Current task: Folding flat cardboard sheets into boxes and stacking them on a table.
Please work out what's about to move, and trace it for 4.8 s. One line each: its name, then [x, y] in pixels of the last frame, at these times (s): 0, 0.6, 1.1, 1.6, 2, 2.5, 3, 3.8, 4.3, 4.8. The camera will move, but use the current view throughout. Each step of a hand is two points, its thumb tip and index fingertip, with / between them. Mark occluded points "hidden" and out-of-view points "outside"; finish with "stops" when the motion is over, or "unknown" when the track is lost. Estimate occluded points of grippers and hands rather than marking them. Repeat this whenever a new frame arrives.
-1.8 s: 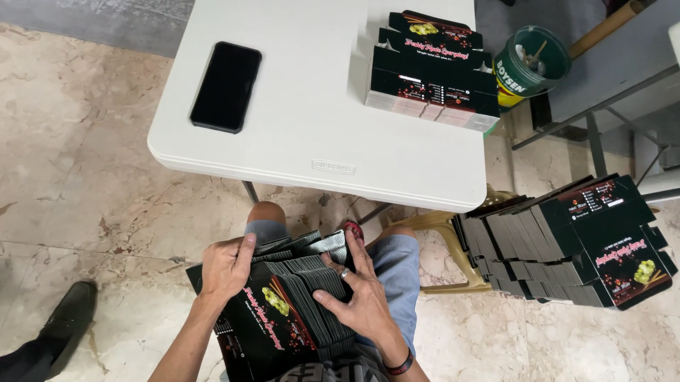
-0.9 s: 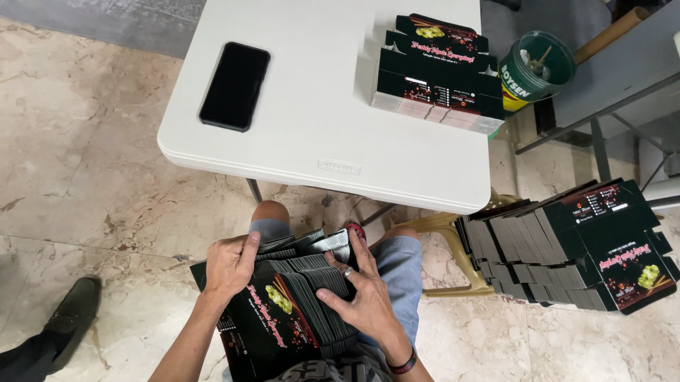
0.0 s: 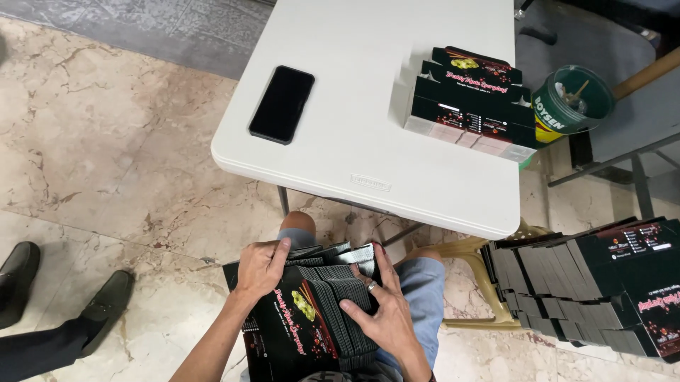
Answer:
thick stack of flat black printed cartons: [306, 311] [308, 313] [307, 314] [307, 315] [308, 312] [308, 309] [307, 308] [310, 313] [305, 315] [308, 294]
left hand: [286, 241]/[268, 267] [287, 241]/[271, 269] [285, 241]/[269, 269] [286, 240]/[269, 268] [285, 240]/[270, 268] [286, 240]/[270, 267] [284, 241]/[271, 268] [274, 246]/[261, 278] [274, 250]/[260, 278] [284, 241]/[268, 269]
right hand: [344, 301]/[352, 267] [344, 301]/[352, 266] [343, 302]/[351, 267] [343, 303]/[352, 267] [345, 302]/[353, 266] [347, 299]/[352, 265] [344, 300]/[352, 264] [363, 293]/[348, 275] [367, 293]/[356, 269] [365, 275]/[378, 242]

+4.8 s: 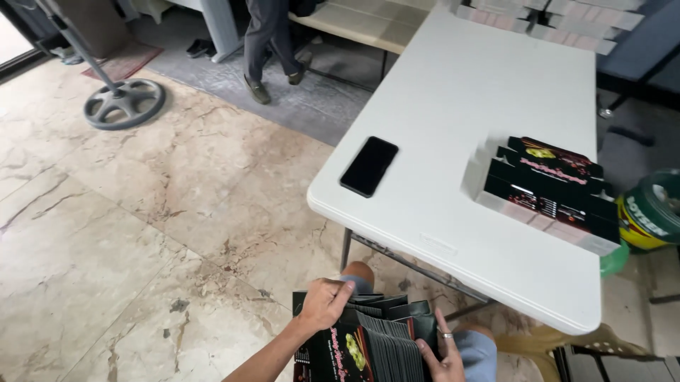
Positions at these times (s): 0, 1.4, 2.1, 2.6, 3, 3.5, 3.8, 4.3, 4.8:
thick stack of flat black printed cartons: [361, 342] [375, 370] [376, 373] [380, 365] stops
left hand: [351, 283]/[331, 305] [334, 288]/[331, 315] stops
right hand: [420, 340]/[436, 309] outside/[415, 376] outside/[415, 378] outside/[418, 354] outside/[419, 356] outside/[421, 353] [424, 380]/[420, 350] outside/[414, 348] outside/[416, 354]

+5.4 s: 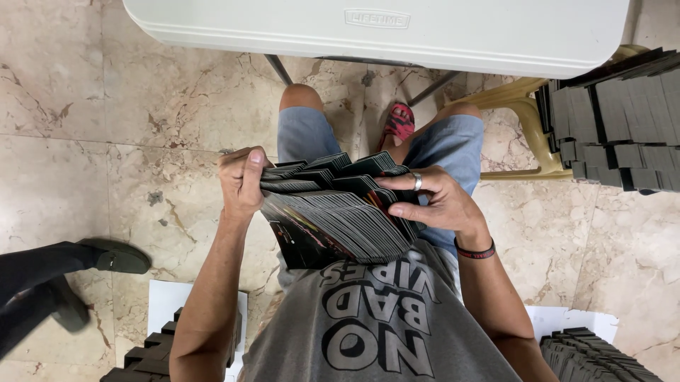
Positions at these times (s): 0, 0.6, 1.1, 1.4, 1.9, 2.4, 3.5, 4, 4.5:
right hand: [390, 211]/[379, 183] [391, 196]/[375, 192] [382, 224]/[372, 190] [383, 220]/[373, 190] [378, 228]/[369, 185] [379, 220]/[370, 184] [371, 217]/[365, 181] [376, 201]/[357, 181] [365, 219]/[358, 178]

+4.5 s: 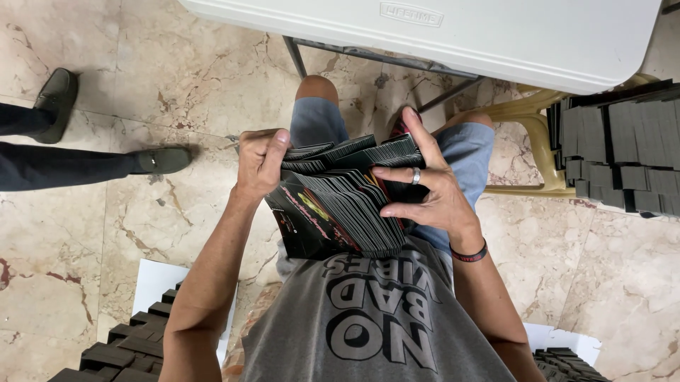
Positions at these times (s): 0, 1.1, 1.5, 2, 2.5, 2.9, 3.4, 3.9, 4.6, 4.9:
thick stack of flat black printed cartons: [340, 202] [338, 200] [331, 201] [332, 202] [330, 201] [330, 202] [330, 201] [330, 202] [336, 198] [358, 164]
left hand: [280, 132]/[283, 162] [285, 130]/[274, 166] [288, 129]/[274, 165] [287, 129]/[274, 166] [289, 129]/[276, 165] [290, 129]/[274, 164] [288, 129]/[275, 165] [290, 127]/[277, 165] [326, 117]/[320, 113] [320, 150]/[318, 112]
right hand: [378, 211]/[377, 170] [374, 197]/[374, 166] [363, 223]/[360, 177] [364, 213]/[363, 176] [370, 202]/[355, 174] [356, 212]/[355, 172] [358, 209]/[358, 173] [361, 192]/[361, 173] [352, 197]/[365, 190] [349, 218]/[357, 205]

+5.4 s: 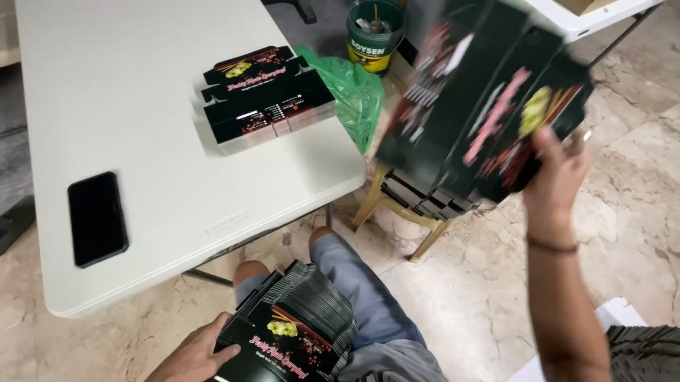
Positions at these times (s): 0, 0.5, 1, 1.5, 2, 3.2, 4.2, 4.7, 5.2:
thick stack of flat black printed cartons: [287, 334] [286, 351] [302, 345] [297, 200] [259, 128] [258, 136] [265, 83] [263, 78] [260, 73]
thin bunch of flat black printed cartons: [483, 101] [481, 124] stops
left hand: [242, 341]/[233, 314] [250, 358]/[245, 316] [265, 370]/[271, 374] [255, 232]/[229, 242] [219, 137]/[219, 89] [204, 177]/[164, 154] [219, 87]/[207, 90] unknown
right hand: [536, 129]/[557, 112] [419, 195]/[425, 146] [288, 344]/[307, 297] [335, 195]/[335, 168] [304, 118]/[307, 72] [334, 121]/[333, 92] [327, 54]/[322, 58] [295, 129]/[291, 128] [272, 136]/[278, 141]

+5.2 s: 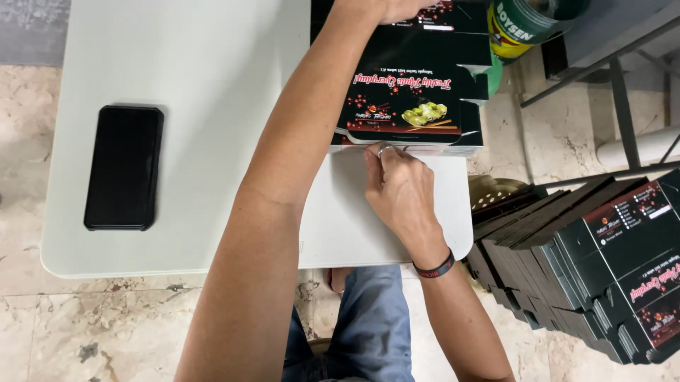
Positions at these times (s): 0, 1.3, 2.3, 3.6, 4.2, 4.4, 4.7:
thick stack of flat black printed cartons: [402, 66] [407, 76] [400, 88] stops
thin bunch of flat black printed cartons: [637, 265] [637, 265] [641, 260] [635, 241] [642, 263] [632, 261] [638, 263]
right hand: [370, 154]/[373, 160] [377, 164]/[381, 171] outside [654, 267]/[645, 262] outside [676, 284]/outside [676, 288]/outside

